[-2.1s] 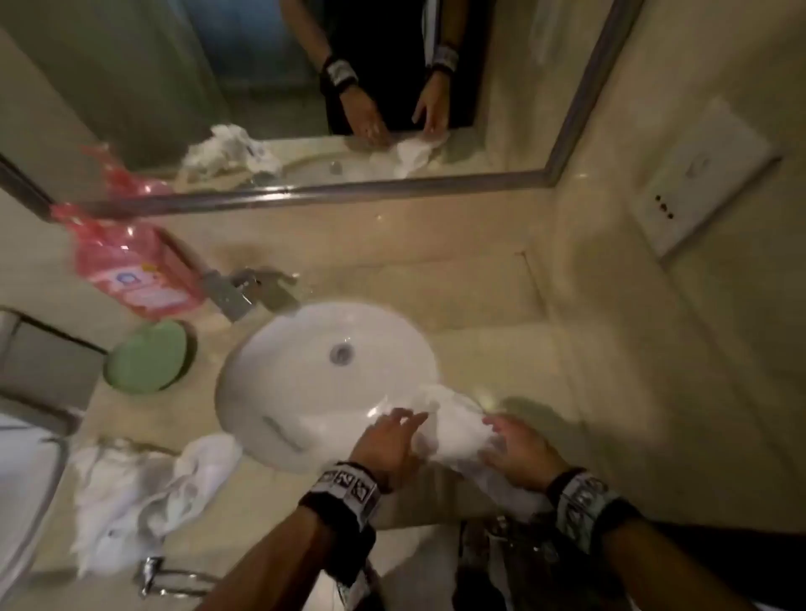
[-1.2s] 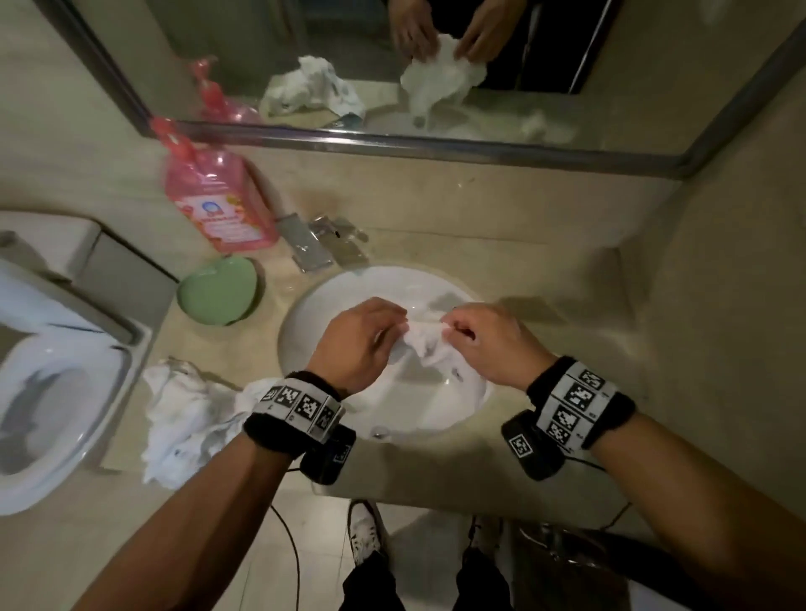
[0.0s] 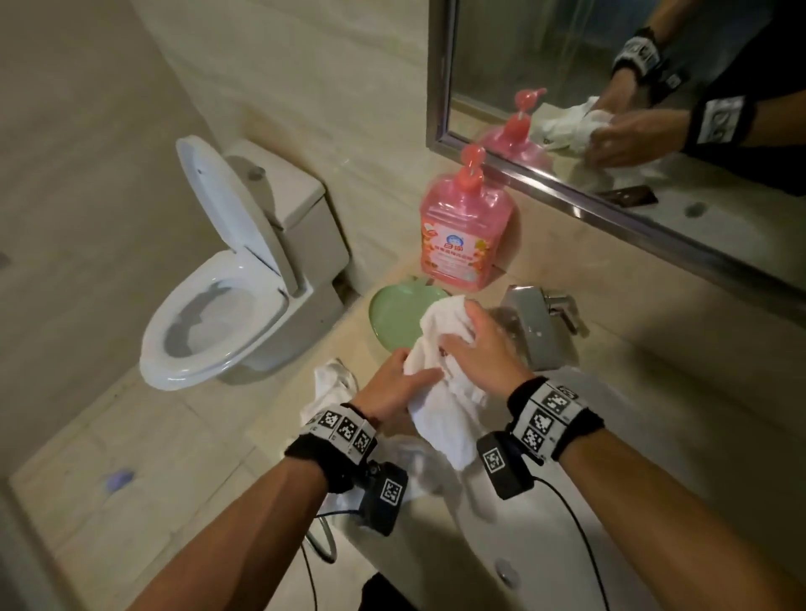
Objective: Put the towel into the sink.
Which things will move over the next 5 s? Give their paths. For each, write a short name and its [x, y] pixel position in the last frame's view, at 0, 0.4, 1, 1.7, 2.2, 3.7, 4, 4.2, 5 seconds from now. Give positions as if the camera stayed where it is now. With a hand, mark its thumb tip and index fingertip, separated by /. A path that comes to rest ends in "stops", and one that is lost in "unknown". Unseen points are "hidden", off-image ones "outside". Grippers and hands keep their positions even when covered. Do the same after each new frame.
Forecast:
small white towel: [446, 384] [418, 379] [417, 367] [499, 360] [556, 433] [570, 421] [564, 448] [600, 395] [561, 469]
left hand: [447, 368]/[431, 357] [411, 351]/[399, 377] [410, 353]/[396, 361] [492, 335]/[499, 338] [597, 332]/[607, 343] [648, 340]/[580, 329] [517, 409]/[496, 401] [564, 304]/[551, 334] [608, 378]/[597, 392]
right hand: [443, 334]/[456, 301] [417, 329]/[421, 310] [418, 331]/[421, 308] [521, 355]/[523, 324] [604, 379]/[592, 377] [598, 350]/[610, 341] [642, 372]/[643, 377] [674, 315]/[650, 306] [604, 319]/[572, 356]

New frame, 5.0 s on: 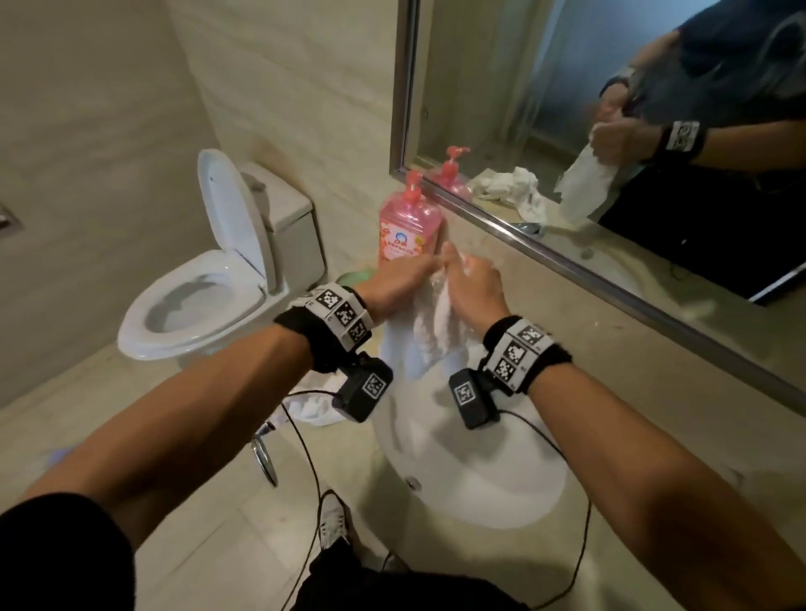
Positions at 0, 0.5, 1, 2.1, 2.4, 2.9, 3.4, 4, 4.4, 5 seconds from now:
small white towel: [428, 325] [435, 313] [434, 301] [449, 304] [451, 308] [455, 282] [457, 264] [426, 322] [444, 307] [433, 324]
left hand: [446, 261]/[448, 280] [411, 269]/[403, 285] [436, 243]/[443, 268] [463, 243]/[465, 266] [421, 332]/[417, 304] [441, 260]/[433, 267] [473, 231]/[475, 260] [416, 301]/[409, 299] [444, 232]/[444, 269] [474, 297]/[455, 300]
right hand: [449, 235]/[441, 267] [465, 286]/[469, 291] [441, 234]/[431, 264] [460, 233]/[450, 256] [448, 282]/[460, 265] [490, 273]/[497, 273] [461, 235]/[451, 262] [450, 311]/[454, 314] [473, 254]/[467, 272] [464, 235]/[461, 264]

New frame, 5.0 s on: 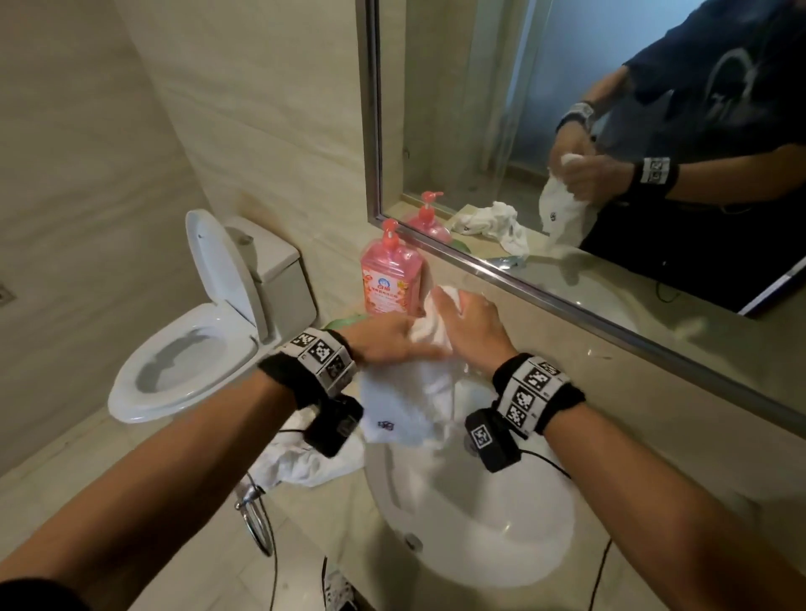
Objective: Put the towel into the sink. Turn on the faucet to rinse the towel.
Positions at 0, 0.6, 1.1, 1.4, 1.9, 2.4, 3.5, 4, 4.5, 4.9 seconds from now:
small white towel: [413, 378] [425, 352] [409, 374] [430, 375] [430, 336] [415, 360] [422, 334] [432, 389] [446, 389] [447, 389]
left hand: [450, 348]/[434, 350] [430, 279]/[436, 314] [429, 363]/[416, 343] [389, 349]/[392, 341] [433, 284]/[439, 320] [381, 372]/[381, 351] [423, 300]/[435, 325] [428, 400]/[408, 393] [439, 386]/[424, 405] [438, 381]/[438, 382]
right hand: [435, 287]/[436, 314] [424, 284]/[419, 309] [425, 300]/[437, 324] [440, 370]/[447, 352] [435, 276]/[430, 301] [418, 371]/[436, 347] [425, 295]/[427, 320] [443, 404]/[457, 403] [460, 363]/[452, 347] [465, 355]/[457, 339]

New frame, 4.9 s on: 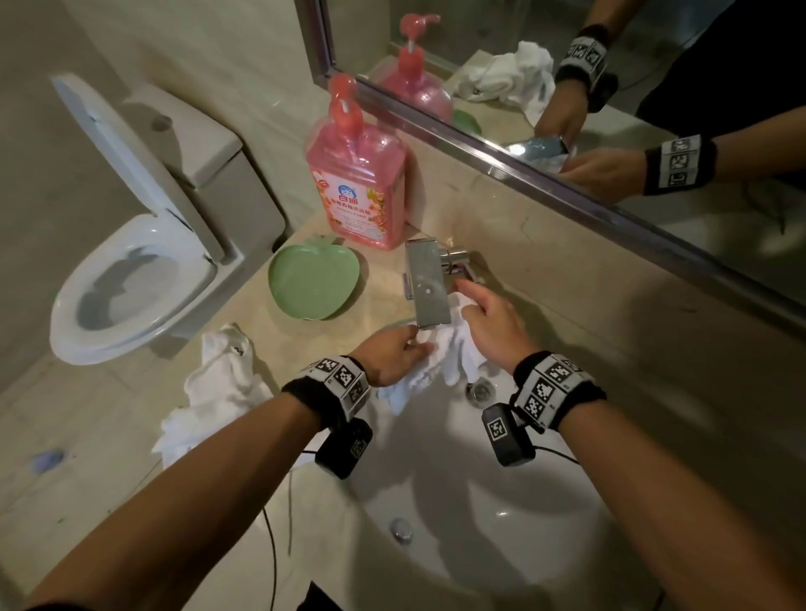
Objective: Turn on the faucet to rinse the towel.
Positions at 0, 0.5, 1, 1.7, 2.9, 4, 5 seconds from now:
small white towel: [443, 353] [431, 364] [413, 368] [428, 371] [407, 364] [428, 361] [443, 355]
left hand: [431, 343]/[431, 339] [407, 321]/[405, 342] [409, 334]/[407, 346] [428, 326]/[424, 335] [401, 322]/[392, 335] [414, 323]/[400, 344] [414, 342]/[416, 347]
right hand: [470, 305]/[459, 278] [431, 333]/[429, 340] [412, 327]/[416, 350] [429, 340]/[432, 340] [398, 341]/[397, 338] [433, 341]/[427, 328] [451, 324]/[452, 329]

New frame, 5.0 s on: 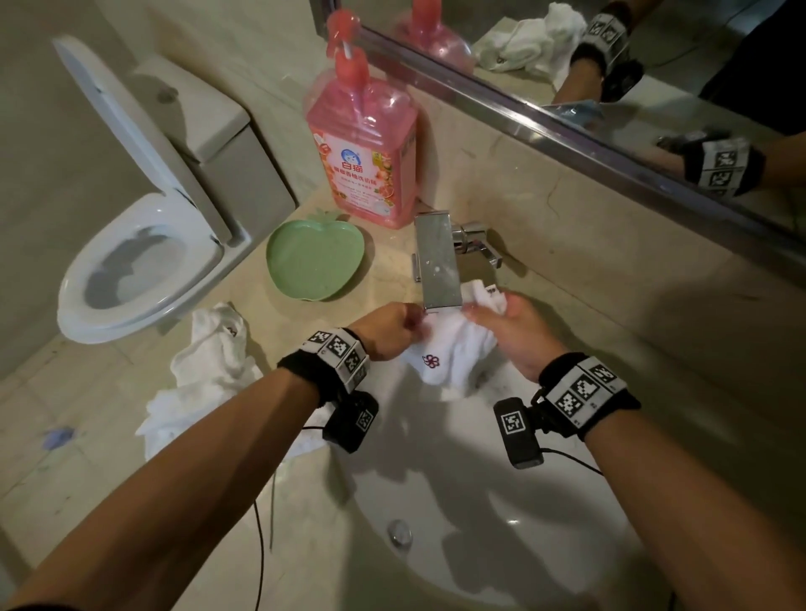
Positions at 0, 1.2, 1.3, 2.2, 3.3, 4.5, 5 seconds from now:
small white towel: [453, 343] [454, 348] [461, 352] [453, 351] [414, 342] [439, 351] [452, 348]
left hand: [421, 328]/[423, 334] [443, 311]/[437, 321] [436, 316]/[430, 328] [438, 318]/[430, 338] [411, 310]/[410, 315] [426, 316]/[420, 325] [428, 326]/[426, 338]
right hand: [463, 308]/[464, 314] [455, 310]/[445, 309] [456, 313]/[447, 304] [445, 330]/[458, 318] [418, 323]/[417, 332] [425, 333]/[425, 313] [452, 292]/[455, 313]

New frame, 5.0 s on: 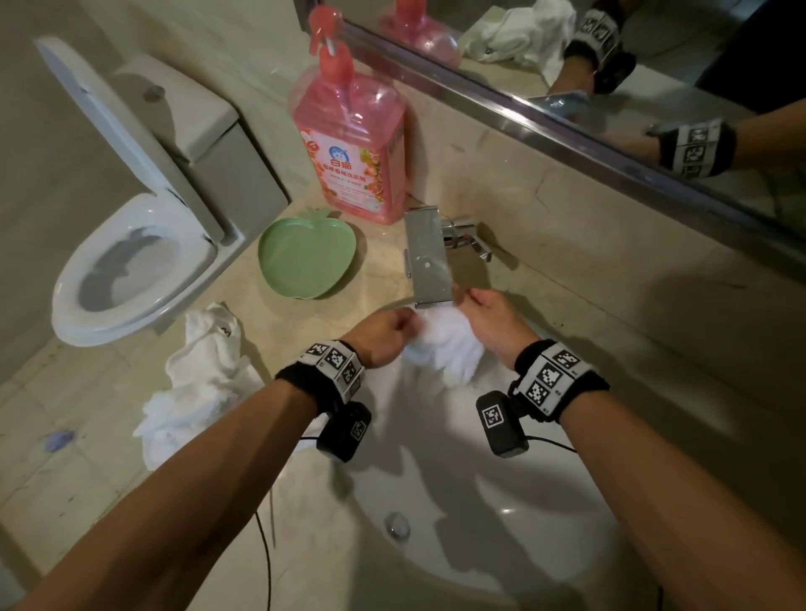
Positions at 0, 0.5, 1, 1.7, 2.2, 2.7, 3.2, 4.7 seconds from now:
small white towel: [445, 343] [448, 333] [402, 341] [436, 350] [437, 333] [399, 327] [415, 341] [414, 338]
left hand: [421, 321]/[419, 333] [419, 315]/[428, 319] [397, 295]/[392, 310] [433, 308]/[443, 310] [408, 293]/[408, 302] [376, 267]/[380, 279] [362, 281]/[364, 298] [380, 298]/[382, 307]
right hand: [443, 287]/[447, 308] [460, 277]/[451, 294] [405, 323]/[420, 336] [422, 319]/[430, 321] [444, 300]/[444, 307] [427, 306]/[420, 301] [462, 333]/[475, 346] [473, 314]/[457, 308]

